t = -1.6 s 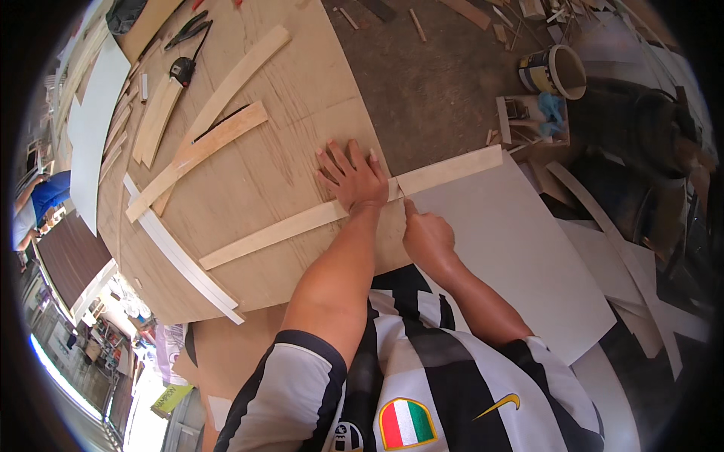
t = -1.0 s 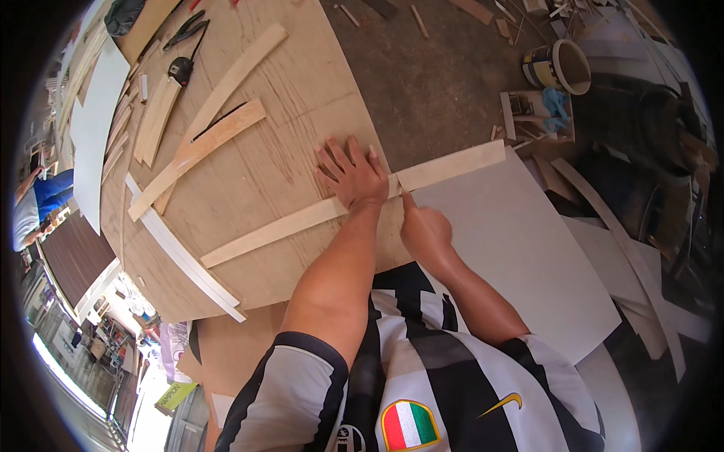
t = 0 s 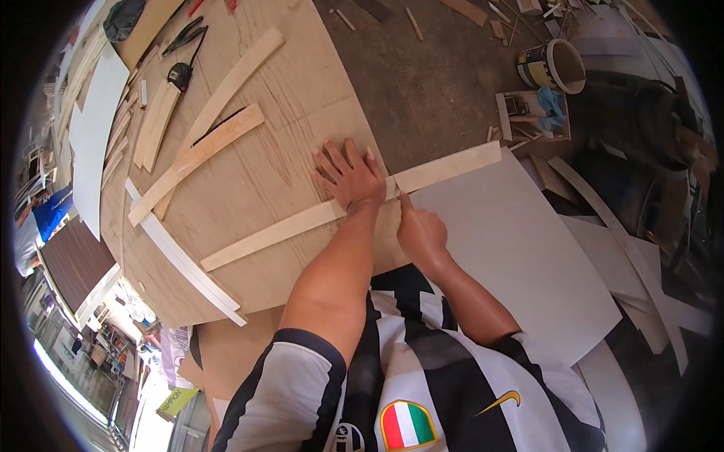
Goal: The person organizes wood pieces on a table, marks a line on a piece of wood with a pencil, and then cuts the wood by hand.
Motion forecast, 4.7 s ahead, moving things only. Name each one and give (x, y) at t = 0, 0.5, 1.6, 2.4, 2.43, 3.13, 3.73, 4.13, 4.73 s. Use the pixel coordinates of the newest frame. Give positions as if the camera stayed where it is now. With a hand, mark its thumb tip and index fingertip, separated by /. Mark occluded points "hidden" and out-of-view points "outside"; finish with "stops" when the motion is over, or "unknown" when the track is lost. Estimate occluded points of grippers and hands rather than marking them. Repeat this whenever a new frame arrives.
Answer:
right hand: (407, 219)/(405, 190) (407, 217)/(406, 189) (406, 222)/(405, 191) (411, 224)/(408, 195) (409, 219)/(407, 189) (409, 216)/(408, 205) (411, 216)/(410, 202) (408, 214)/(410, 192) (410, 223)/(411, 198)

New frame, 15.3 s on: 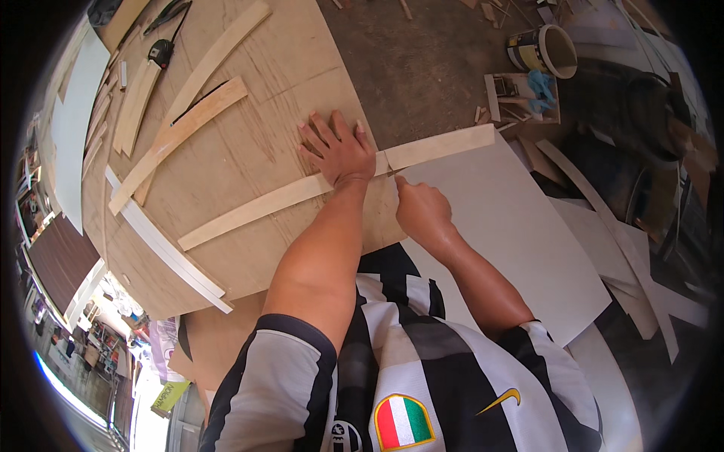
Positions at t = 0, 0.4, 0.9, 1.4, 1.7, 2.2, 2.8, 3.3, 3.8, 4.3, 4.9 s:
long pale wood strip: (317, 184) (321, 181) (323, 182) (320, 182) (320, 183) (317, 182) (314, 181) (314, 163) stops
small utility knife: (395, 173) (393, 160) (394, 164) (394, 171) (392, 167) (396, 182) (390, 177) (389, 144) (385, 152) (398, 157) (385, 150)
right hand: (405, 195)/(403, 184) (404, 193)/(402, 178) (406, 192)/(402, 173) (403, 201)/(402, 179) (400, 203)/(401, 175) (400, 211)/(400, 181) (396, 210)/(399, 183) (392, 168)/(392, 161) (390, 150)/(381, 159) (384, 167)/(387, 165) (389, 172)/(392, 168)

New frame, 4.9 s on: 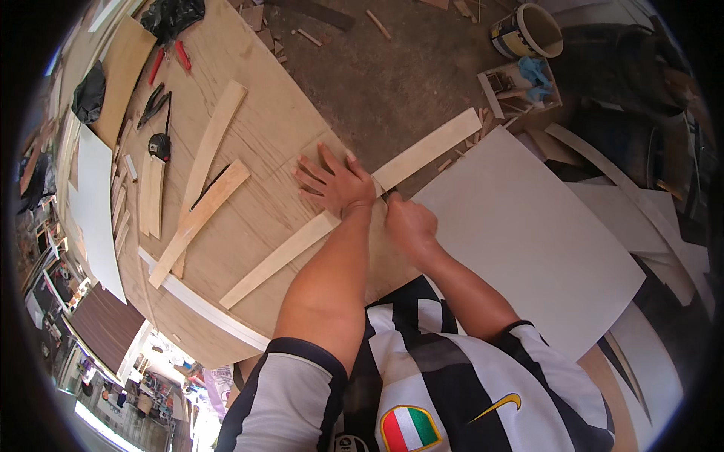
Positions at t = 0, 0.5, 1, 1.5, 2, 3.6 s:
long pale wood strip: (328, 220) (328, 220) (328, 219) (329, 220) (327, 221) (290, 242)
small utility knife: (387, 195) (387, 193) (389, 193) (392, 201) (390, 199) (386, 168)
right hand: (396, 215)/(398, 210) (397, 212)/(399, 211) (401, 213)/(402, 212) (406, 223)/(407, 223) (399, 214)/(400, 214) (380, 172)/(383, 175)

